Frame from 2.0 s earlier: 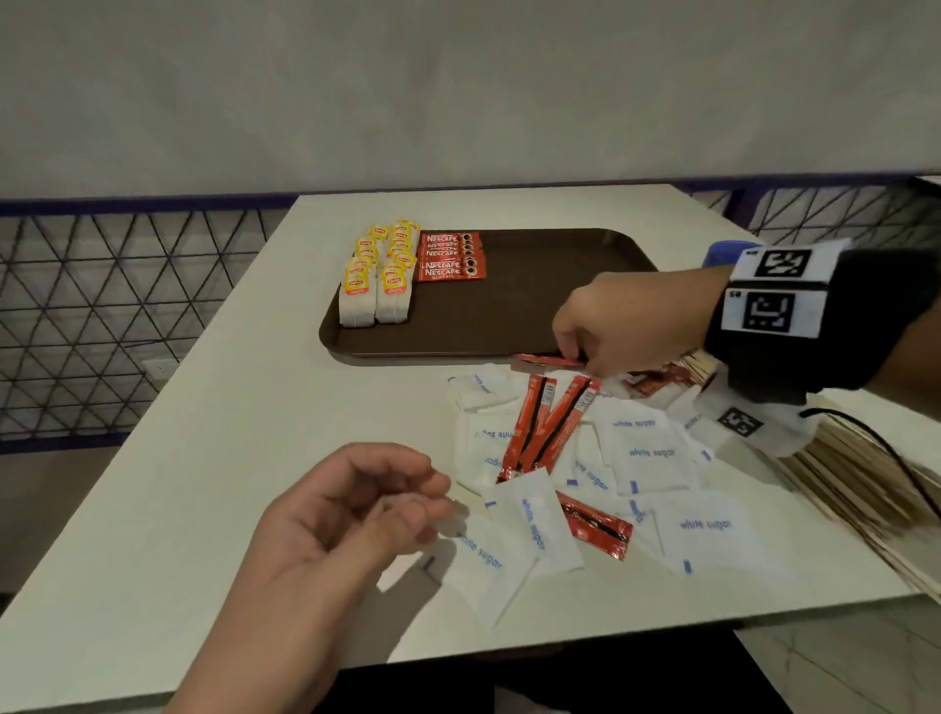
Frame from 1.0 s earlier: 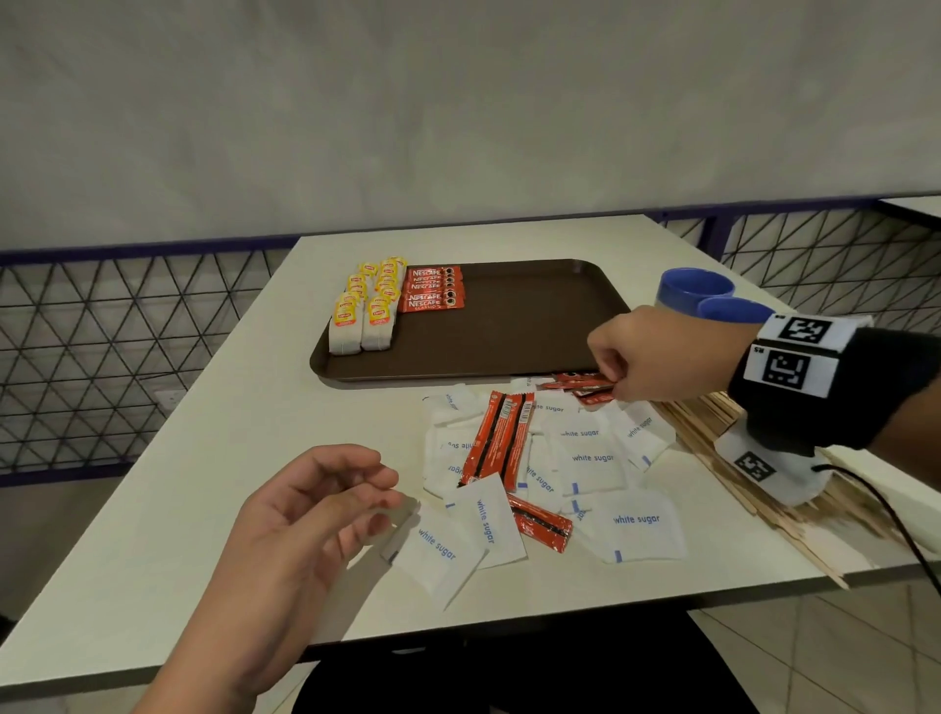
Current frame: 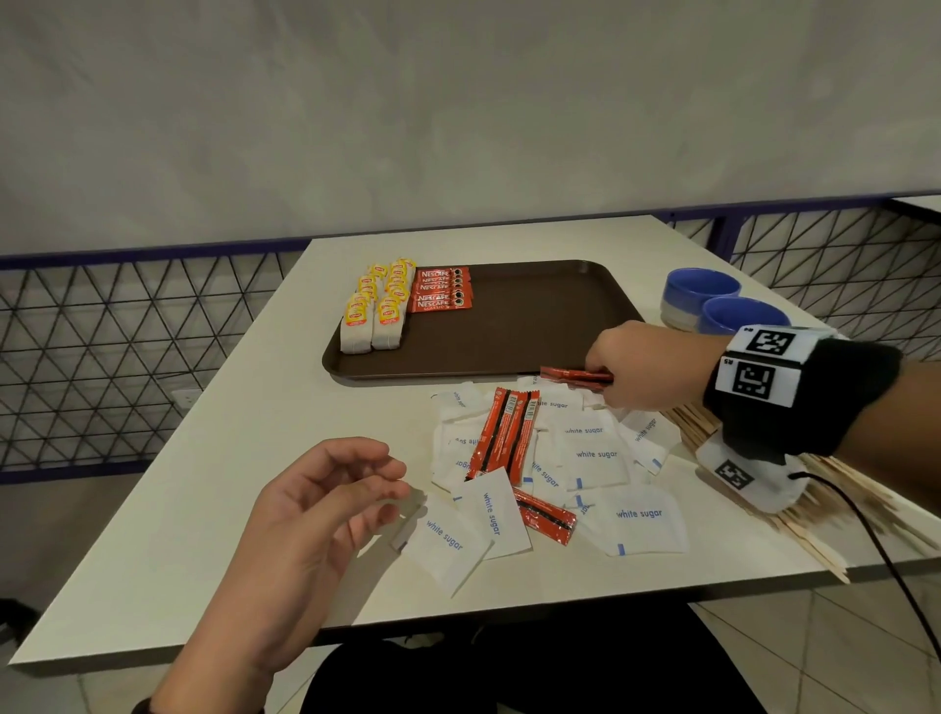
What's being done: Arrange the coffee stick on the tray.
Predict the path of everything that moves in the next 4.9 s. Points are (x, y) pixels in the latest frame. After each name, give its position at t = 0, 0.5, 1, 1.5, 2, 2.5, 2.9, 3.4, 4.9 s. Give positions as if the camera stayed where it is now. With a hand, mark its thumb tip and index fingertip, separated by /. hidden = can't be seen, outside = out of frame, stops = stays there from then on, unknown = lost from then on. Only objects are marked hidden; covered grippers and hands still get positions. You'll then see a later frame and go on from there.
bunch of red Nescafe coffee sticks: (576, 377) (573, 375) (572, 375) (572, 375) (533, 382) (411, 499) (414, 502) (418, 494) (411, 486)
left hand: (386, 495)/(392, 459) (381, 495)/(389, 458) (383, 499)/(391, 463) (389, 502)/(387, 454) (381, 481)/(396, 457) (393, 480)/(398, 490) (391, 479)/(392, 464) (391, 475)/(386, 478) (384, 481)/(388, 472)
right hand: (601, 384)/(607, 396) (594, 395)/(590, 389) (593, 393)/(592, 390) (593, 374)/(597, 378) (521, 387)/(521, 396) (414, 456)/(417, 496) (463, 498)/(445, 449) (493, 468)/(508, 444) (449, 496)/(444, 480)

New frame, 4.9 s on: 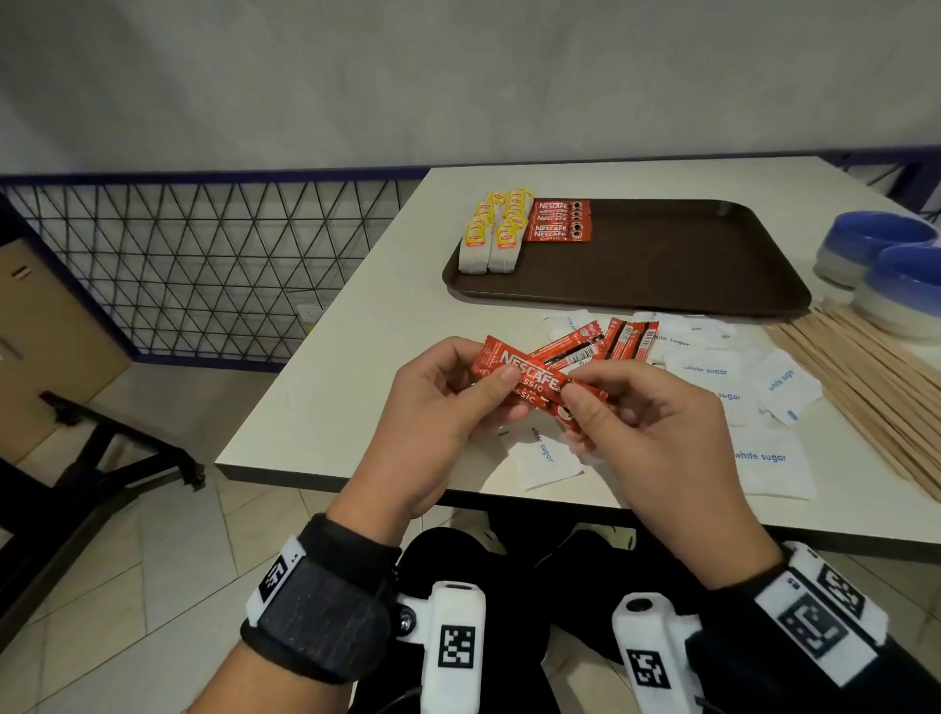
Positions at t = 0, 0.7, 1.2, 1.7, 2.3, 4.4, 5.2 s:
bunch of red Nescafe coffee sticks: (532, 381) (544, 383) (542, 380) (537, 383) (532, 376) hidden (545, 235)
red Nescafe coffee stick: (566, 349) (584, 336) (579, 344) (574, 353) (567, 345) hidden hidden
left hand: (510, 371)/(510, 369) (520, 391)/(518, 367) (520, 387)/(515, 336) (520, 388)/(523, 364) (513, 384)/(514, 367) unknown
right hand: (568, 397)/(565, 380) (607, 370)/(597, 358) (598, 380)/(585, 369) (592, 385)/(574, 367) (579, 400)/(575, 353) unknown

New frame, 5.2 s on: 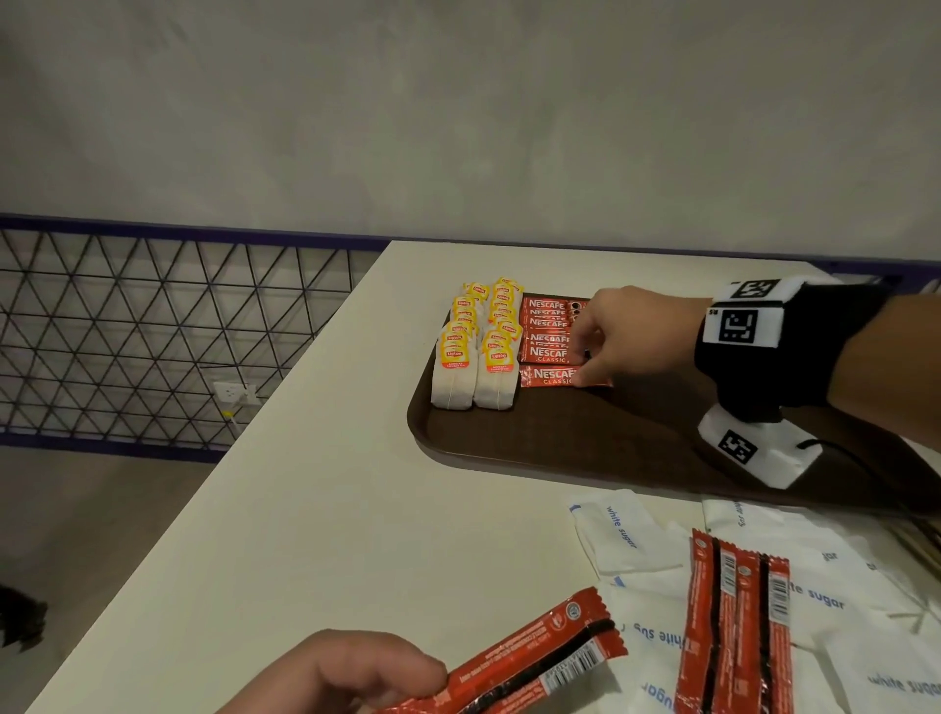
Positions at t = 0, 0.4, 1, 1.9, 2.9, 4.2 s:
red Nescafe coffee stick: hidden (495, 659) (496, 697) outside (571, 672) outside
red Nescafe coffee stick: (712, 621) (712, 621) (712, 621) (772, 605) outside outside
right hand: (566, 378)/(575, 367) (569, 359)/(578, 350) (701, 512)/(698, 494) (835, 590)/(844, 595) outside outside

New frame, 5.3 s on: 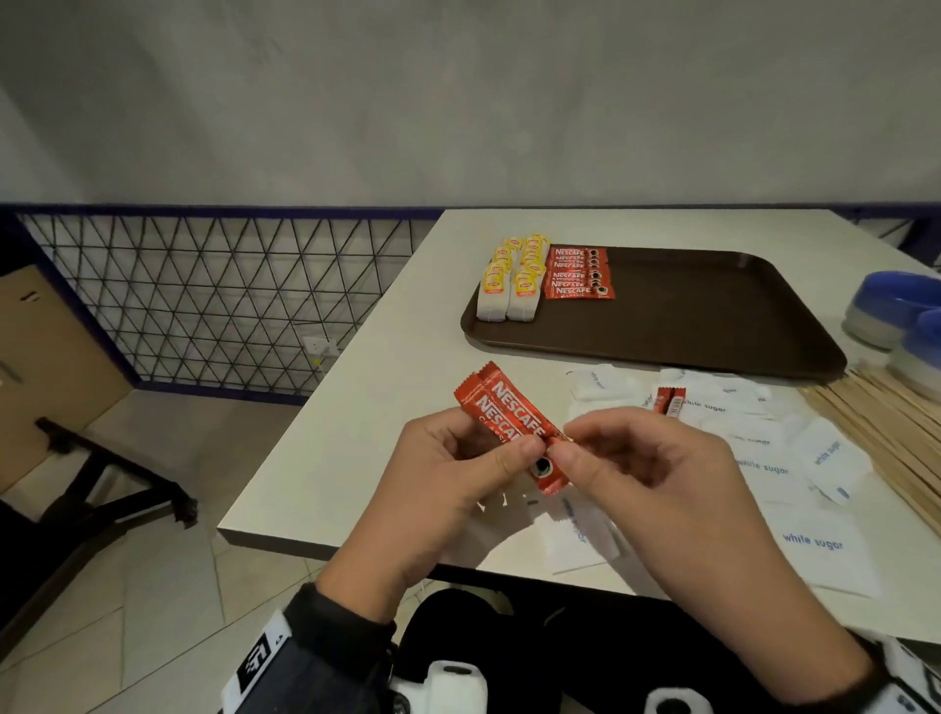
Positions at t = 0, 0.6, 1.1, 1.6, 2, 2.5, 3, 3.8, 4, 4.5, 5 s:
red Nescafe coffee stick: (504, 430) (515, 426) (608, 301) hidden hidden hidden hidden hidden hidden (576, 302) (576, 302)
red Nescafe coffee stick: (520, 408) (522, 405) (609, 290) hidden hidden hidden hidden hidden hidden (577, 294) (577, 294)
left hand: (535, 450)/(537, 436) (524, 450)/(523, 435) (536, 469)/(521, 458) unknown
right hand: (561, 444)/(560, 435) (568, 442)/(553, 415) (637, 292)/(632, 285) unknown

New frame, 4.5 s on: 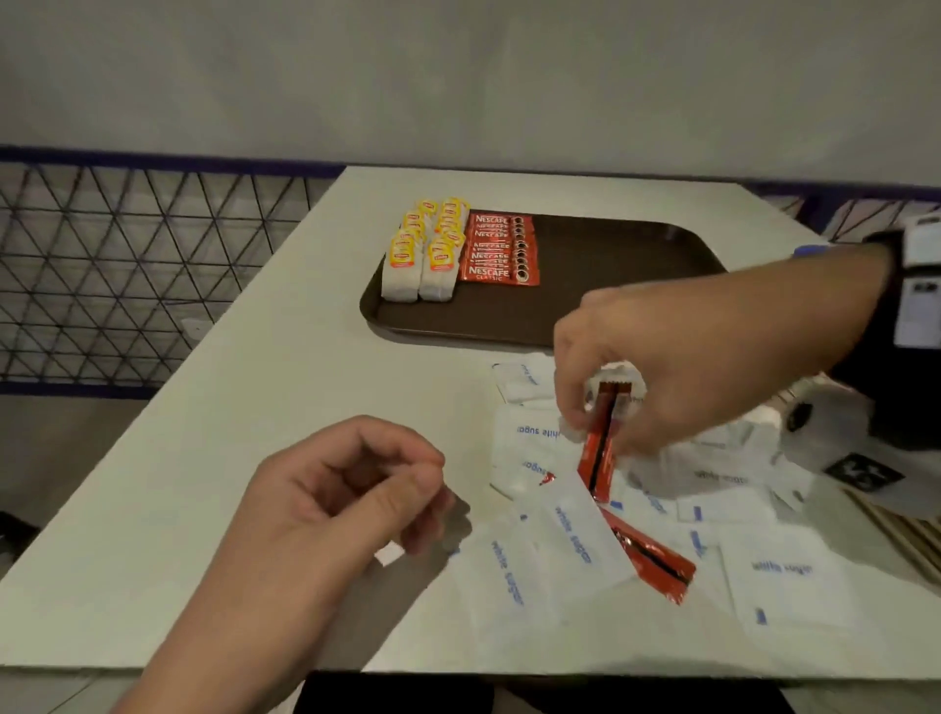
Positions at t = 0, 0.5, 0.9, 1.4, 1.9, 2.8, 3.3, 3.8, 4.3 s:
red Nescafe coffee stick: (604, 439) (613, 382) (601, 505) (596, 484) (518, 546) (604, 486) (584, 477) (513, 502) (509, 510)
red Nescafe coffee stick: (647, 555) (647, 555) (587, 526) (596, 501) (529, 572) (483, 497) (493, 536) (506, 549) (520, 559)
left hand: (429, 500)/(432, 487) (582, 631)/(543, 560) (508, 530)/(492, 520) (513, 529)/(488, 511) (494, 520)/(501, 504) (432, 488)/(428, 448) (457, 522)/(450, 437) (474, 538)/(467, 446) (490, 536)/(481, 466)
right hand: (599, 461)/(572, 440) (624, 390)/(633, 382) (591, 578)/(654, 543) (612, 514)/(638, 513) (519, 560)/(531, 574) (601, 526)/(588, 502) (580, 507)/(563, 498) (547, 518)/(511, 521) (543, 530)/(504, 514)

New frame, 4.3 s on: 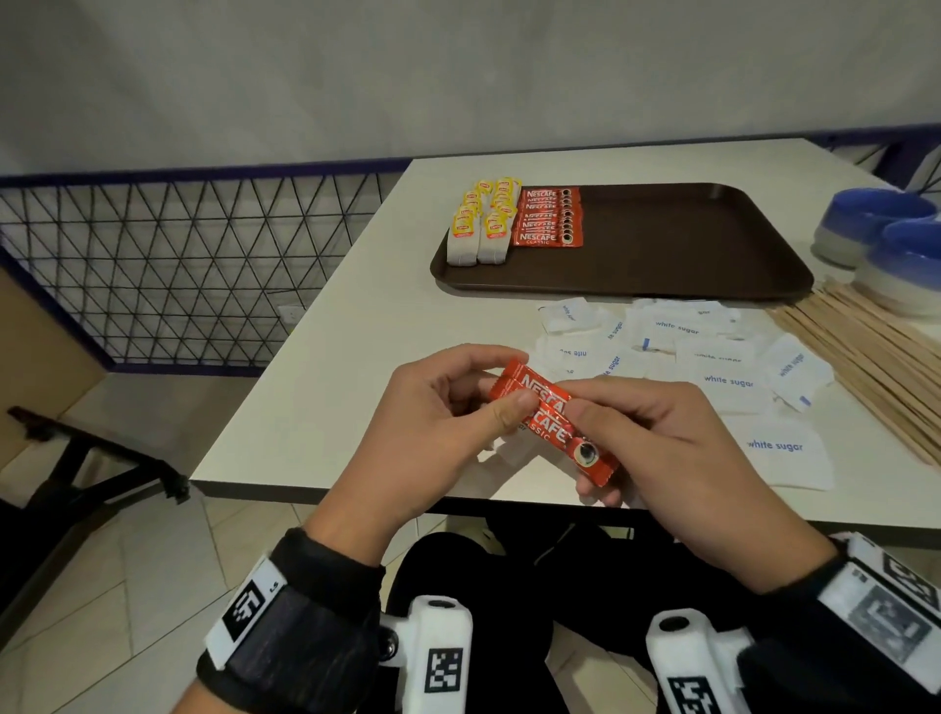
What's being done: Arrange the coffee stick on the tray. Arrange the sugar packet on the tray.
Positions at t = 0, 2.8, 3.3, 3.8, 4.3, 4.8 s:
red Nescafe coffee stick: (547, 393) (542, 248) (532, 246) (536, 243) (544, 244) (544, 244)
red Nescafe coffee stick: (556, 430) (546, 257) stops
white sugar packet: (529, 440) (529, 440) (529, 440) (529, 440) (529, 440) (531, 392)
white sugar packet: (544, 385) (544, 385) (544, 385) (544, 385) (544, 385) (527, 399)
right hand: (570, 399)/(540, 385) (537, 230)/(543, 222) (528, 243)/(533, 239) (533, 251)/(526, 218) (548, 321)/(547, 311) (547, 393)/(558, 389)

